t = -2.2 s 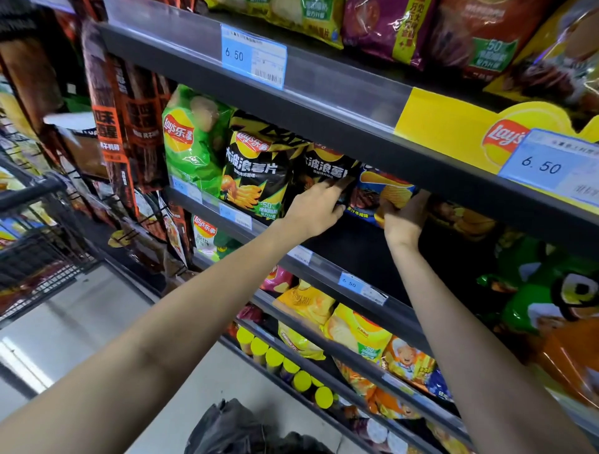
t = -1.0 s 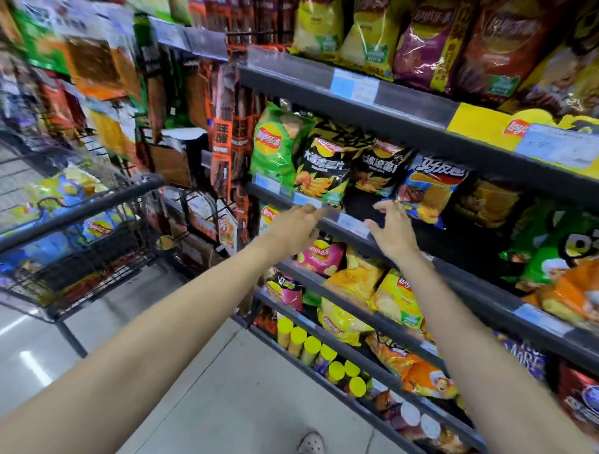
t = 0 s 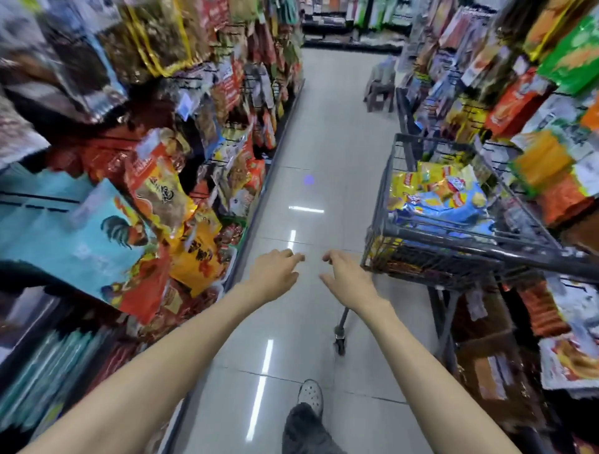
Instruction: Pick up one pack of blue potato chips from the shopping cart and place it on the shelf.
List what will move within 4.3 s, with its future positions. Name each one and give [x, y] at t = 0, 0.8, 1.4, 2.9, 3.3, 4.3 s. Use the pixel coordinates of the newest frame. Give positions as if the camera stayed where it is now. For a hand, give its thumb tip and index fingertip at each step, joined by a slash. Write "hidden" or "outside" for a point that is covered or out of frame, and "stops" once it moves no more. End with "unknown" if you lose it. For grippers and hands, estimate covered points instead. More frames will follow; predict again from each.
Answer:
blue Orion chip bag: [426, 203] [426, 203] [426, 203] [410, 202] [428, 174] [354, 179]
left hand: [297, 270]/[304, 255] [272, 141]/[276, 136] [376, 130]/[384, 131] [391, 200]/[403, 209] [415, 170]/[423, 177] [356, 170]/[368, 185]
right hand: [323, 272]/[326, 259] [292, 148]/[296, 144] [391, 141]/[399, 141] [404, 202]/[410, 216] [425, 172]/[431, 190] [344, 182]/[340, 194]

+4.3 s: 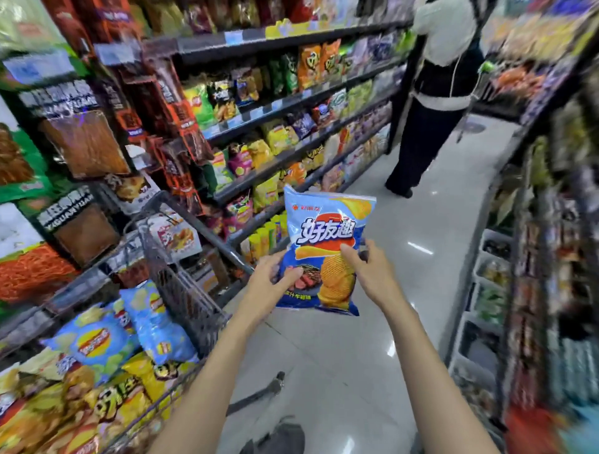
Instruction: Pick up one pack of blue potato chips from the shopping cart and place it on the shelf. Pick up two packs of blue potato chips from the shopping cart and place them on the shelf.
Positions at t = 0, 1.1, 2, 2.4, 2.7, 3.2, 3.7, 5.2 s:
blue Orion chip bag: [323, 251] [327, 117] [271, 78] [254, 83] [251, 86] [256, 84] [265, 76] hidden
left hand: [308, 267]/[305, 253] [317, 127]/[314, 121] [265, 85]/[252, 85] [248, 87]/[238, 89] [245, 95]/[235, 96] [249, 95]/[239, 97] [267, 109]/[259, 103] [455, 336]/[451, 352]
right hand: [342, 241]/[346, 246] [334, 110]/[334, 121] [277, 84]/[274, 74] [262, 91]/[261, 82] [258, 98]/[256, 86] [263, 92]/[261, 87] [280, 101]/[275, 100] [428, 319]/[422, 334]

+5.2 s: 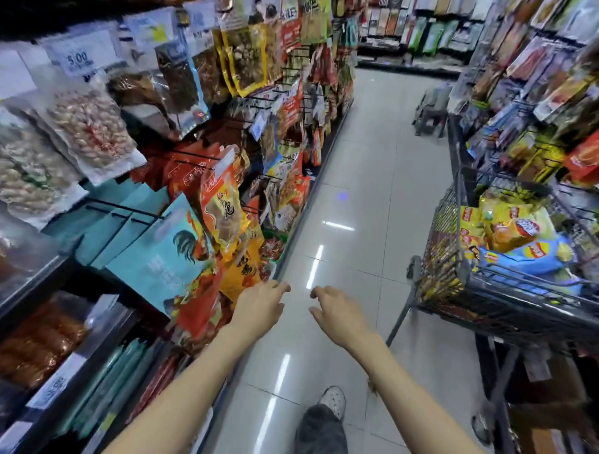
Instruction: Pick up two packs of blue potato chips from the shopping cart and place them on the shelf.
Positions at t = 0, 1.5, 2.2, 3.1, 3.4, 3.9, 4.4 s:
blue Lay's lime chip bag: [536, 253] [536, 253] [536, 253] [534, 252] [541, 257] [545, 242] [525, 202]
left hand: [284, 295]/[290, 279] [441, 161]/[449, 163] [511, 198]/[521, 205] [497, 241]/[513, 250] [508, 253]/[527, 258] [512, 238]/[527, 243] [495, 196]/[512, 207]
right hand: [313, 295]/[316, 285] [454, 170]/[460, 172] [519, 217]/[526, 223] [523, 252]/[540, 273] [528, 259]/[540, 281] [531, 244]/[544, 265] [508, 204]/[508, 218]

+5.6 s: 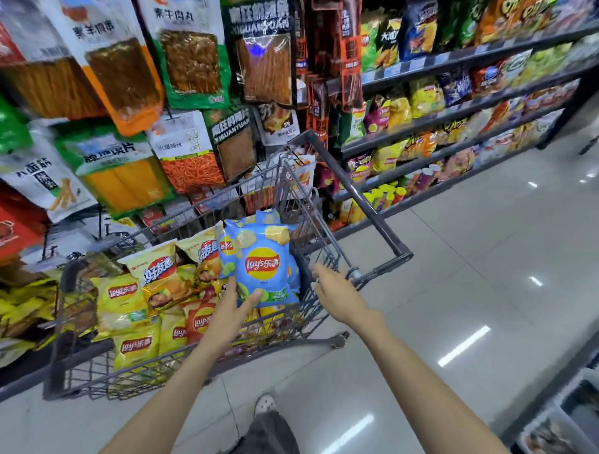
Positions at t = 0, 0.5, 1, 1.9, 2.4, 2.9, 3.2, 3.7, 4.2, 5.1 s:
blue Lay's lime chip bag: [262, 263] [226, 251] [197, 262] [208, 217] [363, 171] [516, 112] [529, 33] outside outside outside
blue Lay's lime chip bag: [293, 274] [279, 270] [259, 273] [264, 219] [397, 177] [533, 147] [538, 71] outside outside outside
left hand: [260, 288]/[245, 263] [228, 275]/[216, 260] [207, 278]/[186, 272] [219, 241]/[203, 233] [352, 203]/[330, 189] [483, 144]/[468, 130] [491, 68]/[465, 53] outside outside outside
right hand: [314, 280]/[310, 268] [289, 279]/[288, 252] [271, 292]/[267, 257] [267, 225]/[280, 205] [417, 181]/[419, 165] [551, 144]/[551, 137] [554, 61]/[560, 51] outside outside outside

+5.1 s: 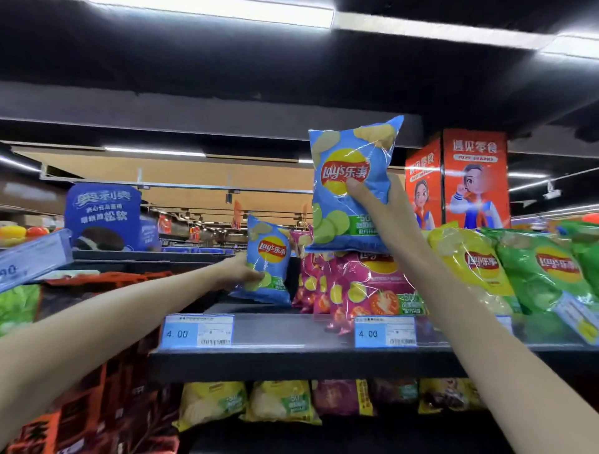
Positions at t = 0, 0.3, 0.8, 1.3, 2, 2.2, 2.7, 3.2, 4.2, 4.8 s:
blue Lay's lime chip bag: [267, 261] [271, 263] [261, 270] [231, 312] [231, 312] hidden hidden hidden hidden hidden
blue Lay's lime chip bag: [350, 185] [346, 189] [336, 195] [315, 196] [254, 241] [262, 261] [269, 266] [292, 280] hidden hidden
left hand: [264, 276]/[259, 273] [268, 282]/[257, 263] [262, 284]/[245, 273] [263, 235]/[256, 236] [253, 229]/[237, 214] [266, 246]/[248, 233] [270, 257]/[251, 259] [232, 302]/[230, 274] unknown
right hand: [349, 184]/[360, 179] [345, 188]/[364, 175] [336, 197]/[361, 185] [310, 198]/[333, 181] [260, 248]/[280, 233] [274, 269]/[287, 248] [288, 291]/[290, 275] [268, 322]/[269, 299] unknown

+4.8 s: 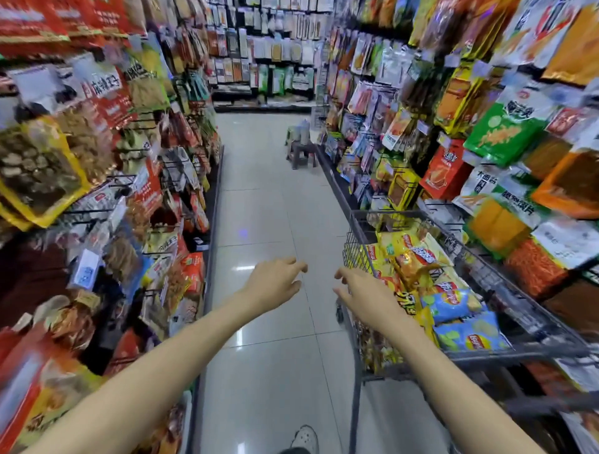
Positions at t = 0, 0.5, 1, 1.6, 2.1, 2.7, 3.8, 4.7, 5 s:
blue Lay's lime chip bag: [449, 300] [449, 300] [449, 300] [449, 300] [449, 300] [448, 304] [438, 255] [562, 322] outside
blue Lay's lime chip bag: [472, 336] [472, 336] [472, 336] [472, 336] [472, 336] [466, 330] [459, 273] [514, 369] outside
left hand: [301, 278]/[304, 266] [319, 219]/[323, 215] [349, 203]/[354, 203] [416, 257]/[425, 260] [432, 286]/[438, 288] [442, 299]/[449, 299] [433, 249]/[441, 248] [540, 317]/[576, 315] outside
right hand: [336, 284]/[337, 274] [349, 228]/[352, 224] [374, 224]/[382, 225] [435, 292]/[444, 298] [465, 330]/[482, 343] [459, 328]/[481, 349] [450, 266]/[472, 286] [493, 352]/[547, 428] outside

